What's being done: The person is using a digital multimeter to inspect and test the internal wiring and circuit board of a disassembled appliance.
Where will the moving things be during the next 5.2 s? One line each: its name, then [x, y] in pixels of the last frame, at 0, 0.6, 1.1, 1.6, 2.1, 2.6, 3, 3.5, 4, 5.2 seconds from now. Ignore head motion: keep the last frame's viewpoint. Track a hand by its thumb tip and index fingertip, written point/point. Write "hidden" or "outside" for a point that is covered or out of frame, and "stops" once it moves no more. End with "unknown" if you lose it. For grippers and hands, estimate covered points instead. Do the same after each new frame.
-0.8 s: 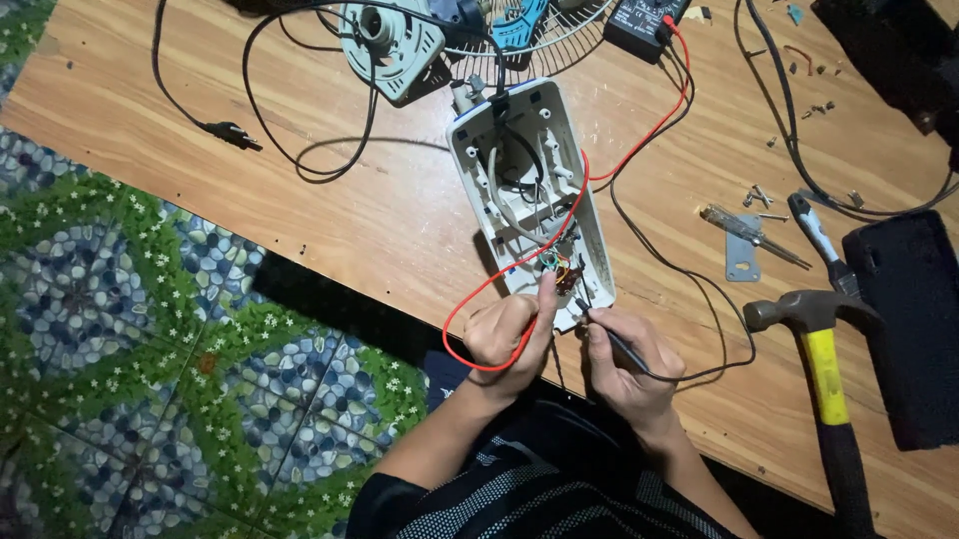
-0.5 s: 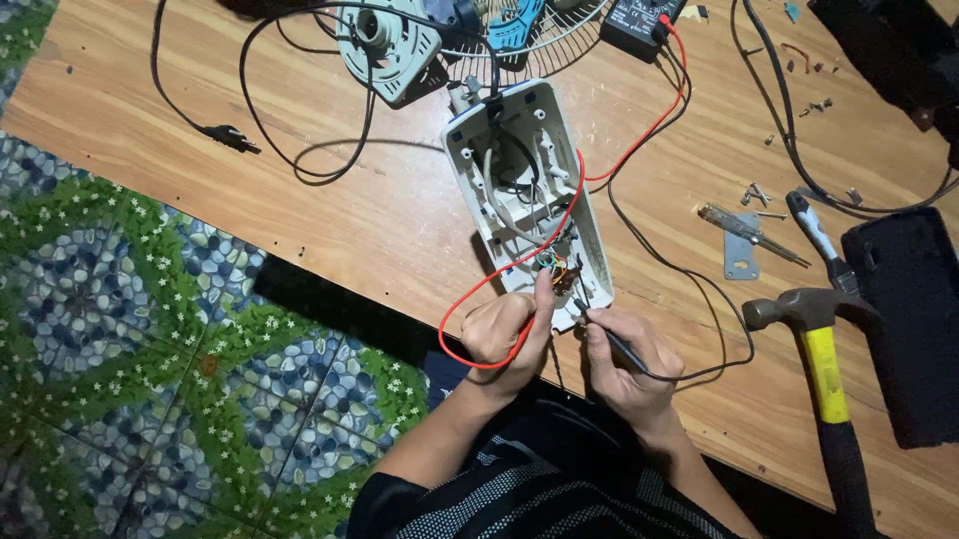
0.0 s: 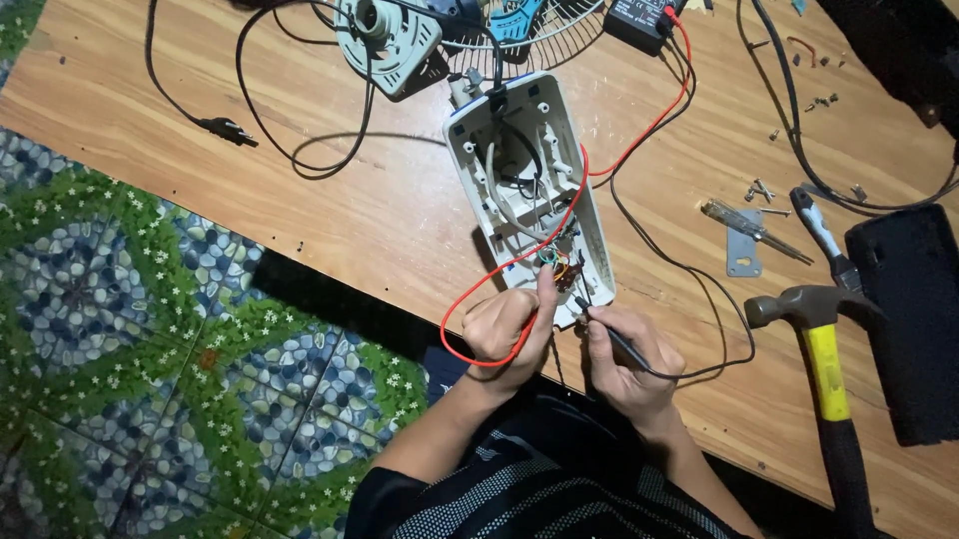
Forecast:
black multimeter probe: [619, 340] [622, 342] [625, 347] [624, 349] [624, 350] [624, 353] [624, 353] [629, 353] [630, 351] [637, 348]
left hand: [550, 272]/[529, 326] [551, 269]/[532, 319] [549, 276]/[535, 319] [550, 274]/[526, 330] [549, 276]/[527, 326] [551, 278]/[534, 323] [547, 274]/[532, 320] [545, 274]/[549, 281] [551, 272]/[544, 311] [555, 268]/[545, 317]

